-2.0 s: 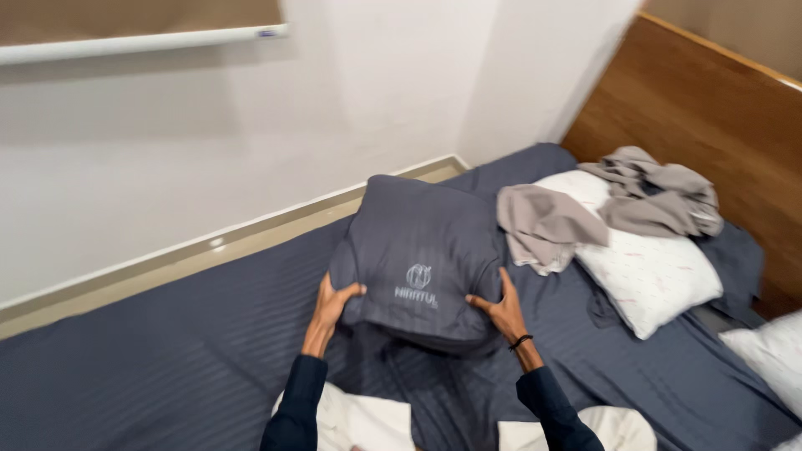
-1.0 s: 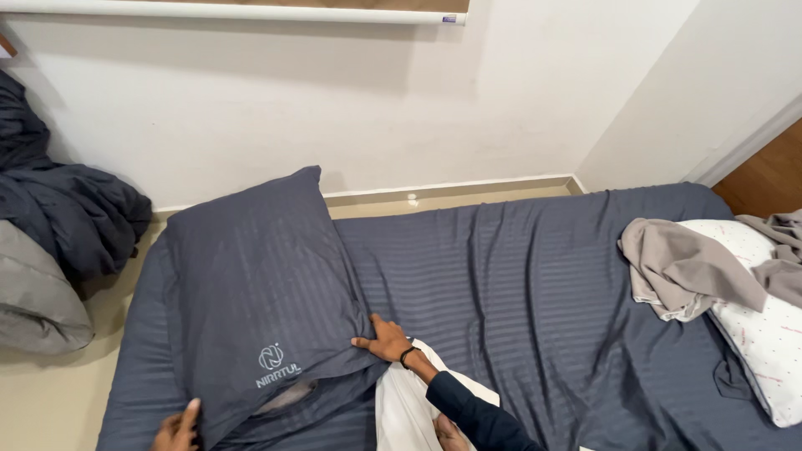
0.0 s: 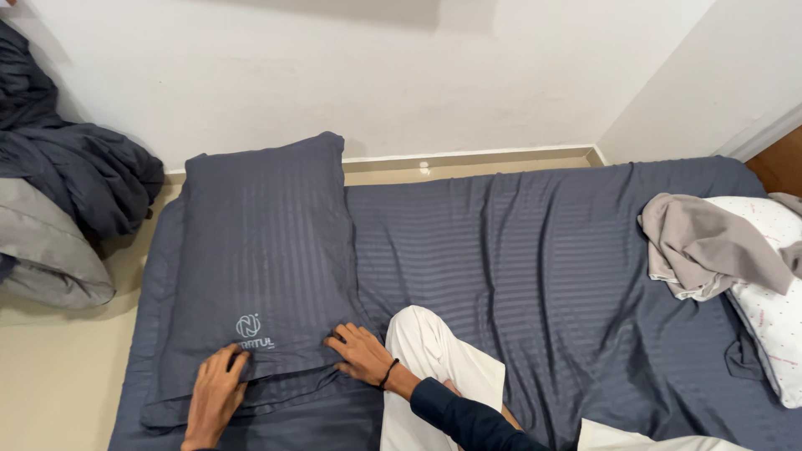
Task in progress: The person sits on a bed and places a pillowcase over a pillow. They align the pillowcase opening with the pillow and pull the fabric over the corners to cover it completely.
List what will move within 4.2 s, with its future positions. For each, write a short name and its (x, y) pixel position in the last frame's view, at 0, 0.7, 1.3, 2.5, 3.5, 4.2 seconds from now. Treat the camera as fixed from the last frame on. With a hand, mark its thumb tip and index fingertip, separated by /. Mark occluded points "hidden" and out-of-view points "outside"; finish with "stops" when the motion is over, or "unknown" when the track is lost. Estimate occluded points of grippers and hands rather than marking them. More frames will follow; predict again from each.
white dotted pillow: (767, 301) (767, 301) (767, 301) (767, 301) (796, 379) (658, 395)
left hand: (242, 383)/(244, 351) (227, 374)/(225, 359) (155, 385)/(146, 381) (457, 294)/(458, 283) (610, 324)/(600, 335) (493, 337)/(495, 351)
right hand: (337, 368)/(324, 344) (355, 352)/(343, 344) (371, 348)/(356, 334) (531, 328)/(526, 314) (616, 400)/(618, 402) (570, 435)/(563, 417)

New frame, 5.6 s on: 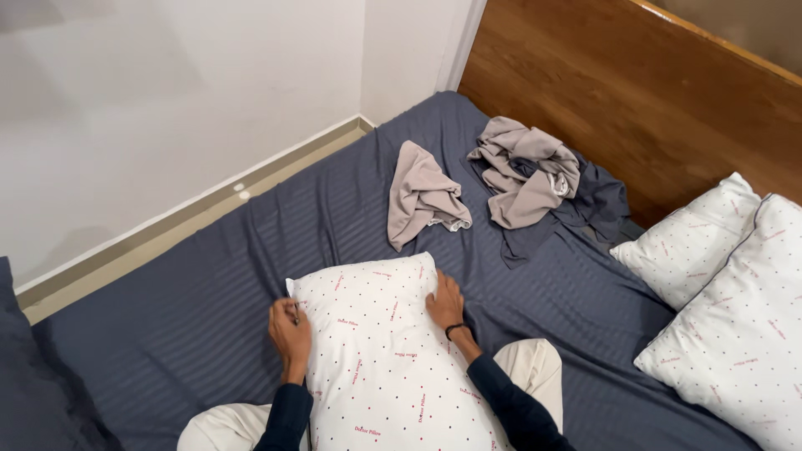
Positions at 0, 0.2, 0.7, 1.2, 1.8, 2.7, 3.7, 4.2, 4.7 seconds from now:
white dotted pillow: (388, 370) (382, 372) (383, 369) (384, 368) (382, 384) (390, 386) (402, 401) (404, 406) (407, 396)
left hand: (300, 310)/(294, 303) (329, 280)/(324, 270) (361, 311)/(341, 285) (358, 302)/(332, 276) (358, 317)/(331, 289) (326, 337)/(306, 315) (370, 427)/(349, 380) (429, 445)/(414, 394) (367, 406)/(326, 368)
right hand: (425, 294)/(434, 270) (380, 292)/(381, 269) (365, 306)/(378, 272) (381, 294)/(395, 266) (383, 296)/(395, 268) (408, 309)/(414, 283) (446, 388)/(448, 350) (418, 425)/(415, 378) (456, 365)/(471, 325)

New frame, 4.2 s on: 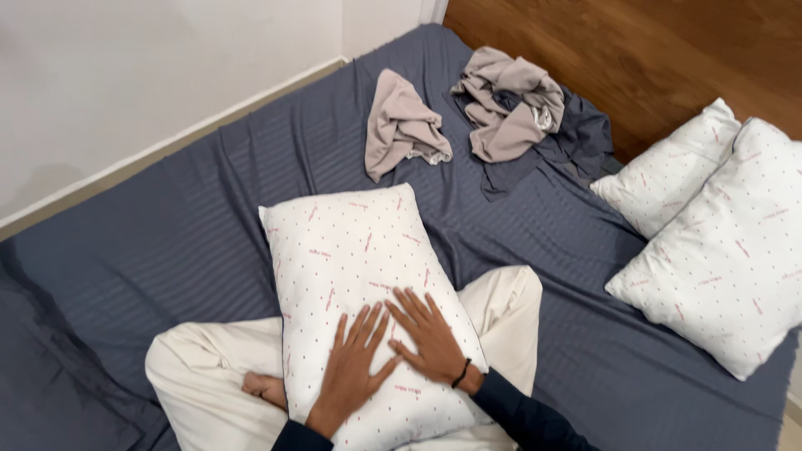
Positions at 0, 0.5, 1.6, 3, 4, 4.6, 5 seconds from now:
white dotted pillow: (370, 313) (375, 308) (346, 198) (342, 204) (344, 201) (351, 228) (372, 329)
left hand: (399, 357)/(385, 312) (340, 322)/(299, 289) (366, 258)/(354, 224) (302, 279)/(289, 275) (290, 273)/(290, 281) (291, 294)/(291, 300) (244, 369)/(246, 366)
right hand: (389, 341)/(387, 299) (427, 287)/(443, 252) (379, 248)/(388, 212) (437, 240)/(434, 241) (435, 236)/(438, 248) (431, 263)/(434, 251) (490, 367)/(490, 364)

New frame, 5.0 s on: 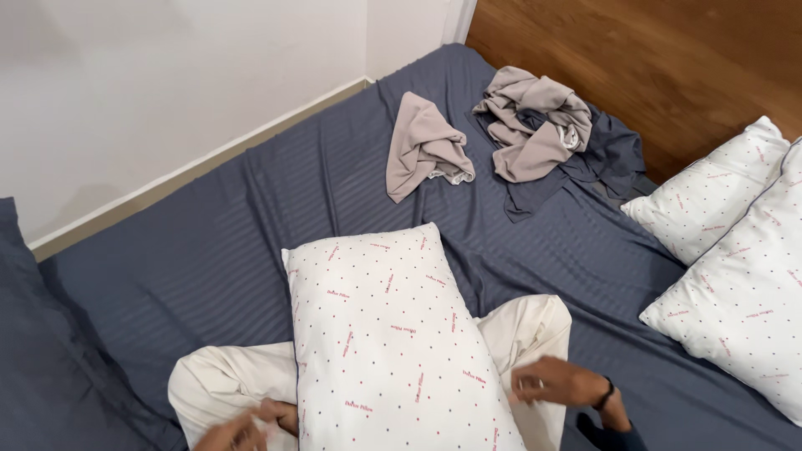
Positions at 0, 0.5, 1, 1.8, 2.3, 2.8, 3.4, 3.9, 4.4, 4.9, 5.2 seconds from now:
white dotted pillow: (388, 351) (381, 340) (380, 338) (377, 346) (383, 316) (382, 317) (386, 325) stops
taupe pillowcase: (424, 147) (424, 147) (424, 147) (424, 147) (424, 147) (368, 178) (353, 230) (344, 129) (351, 190) (365, 181) (360, 177)
left hand: (259, 389)/(262, 385) (360, 237)/(343, 217) (352, 254)/(331, 241) (348, 269)/(322, 254) (351, 268)/(325, 252) (352, 275)/(329, 262) (347, 279)/(349, 276) (213, 76)/(153, 43) (401, 249)/(382, 235) (347, 155)/(345, 152) (278, 189)/(269, 183)
right hand: (512, 396)/(512, 392) (377, 250)/(387, 225) (389, 249)/(402, 230) (399, 256)/(410, 246) (411, 204)/(405, 203) (337, 287)/(324, 270) (411, 238)/(401, 220) (450, 111)/(444, 111) (418, 247)/(409, 229) (438, 159)/(438, 152) (463, 200)/(462, 194)

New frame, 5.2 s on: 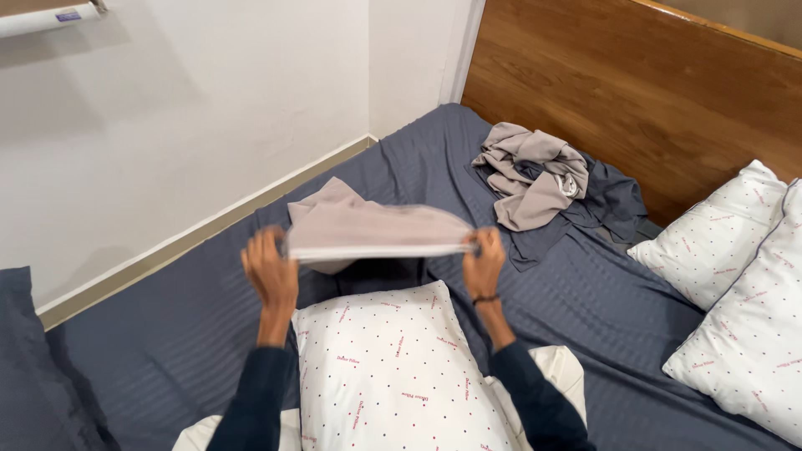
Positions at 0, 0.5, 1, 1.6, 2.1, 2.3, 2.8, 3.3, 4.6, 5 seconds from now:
white dotted pillow: (395, 376) (395, 388) (412, 396) (418, 383) (409, 384) (399, 379) (399, 378) (411, 376) (385, 379) (393, 377)
taupe pillowcase: (370, 228) (367, 255) (370, 257) (367, 247) (364, 242) (362, 238) (360, 239) (352, 237) (358, 242) (359, 245)
left hand: (292, 242)/(283, 237) (335, 331)/(299, 329) (326, 312)/(324, 310) (333, 304)/(328, 302) (325, 279)/(324, 276) (331, 282)/(337, 277) (343, 290)/(340, 276) (408, 259)/(417, 248) (306, 311)/(304, 301) (303, 322)/(300, 314)
right hand: (470, 246)/(469, 240) (426, 340)/(433, 339) (458, 391)/(462, 369) (464, 387)/(471, 367) (458, 374)/(461, 353) (447, 361)/(446, 338) (422, 317)/(430, 294) (413, 338)/(413, 298) (389, 330)/(392, 300) (308, 378)/(308, 326)

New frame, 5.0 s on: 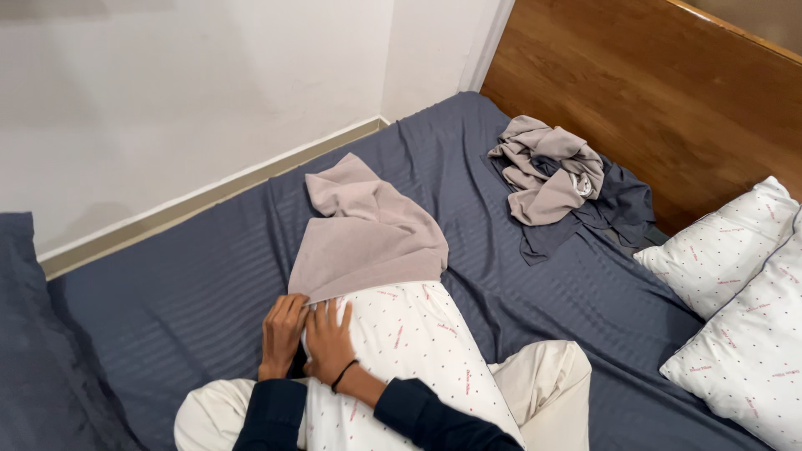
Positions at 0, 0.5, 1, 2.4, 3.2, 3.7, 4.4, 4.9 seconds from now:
white dotted pillow: (399, 370) (401, 372) (391, 377) (388, 385) (376, 372) (389, 363) (397, 361) (400, 361)
taupe pillowcase: (368, 233) (363, 235) (364, 241) (368, 250) (358, 240) (367, 233) stops
left hand: (305, 307)/(303, 298) (304, 314)/(297, 309) (306, 326)/(299, 323) (404, 301)/(413, 292) (342, 296)/(344, 277) (307, 288)/(292, 276) (321, 302)/(310, 286) (319, 299)/(310, 291)
right hand: (306, 364)/(310, 311) (338, 330)/(319, 318) (321, 360)/(317, 331) (423, 317)/(428, 314) (424, 303)/(429, 285) (442, 271)/(438, 254) (442, 279)/(439, 265) (353, 337)/(351, 307)

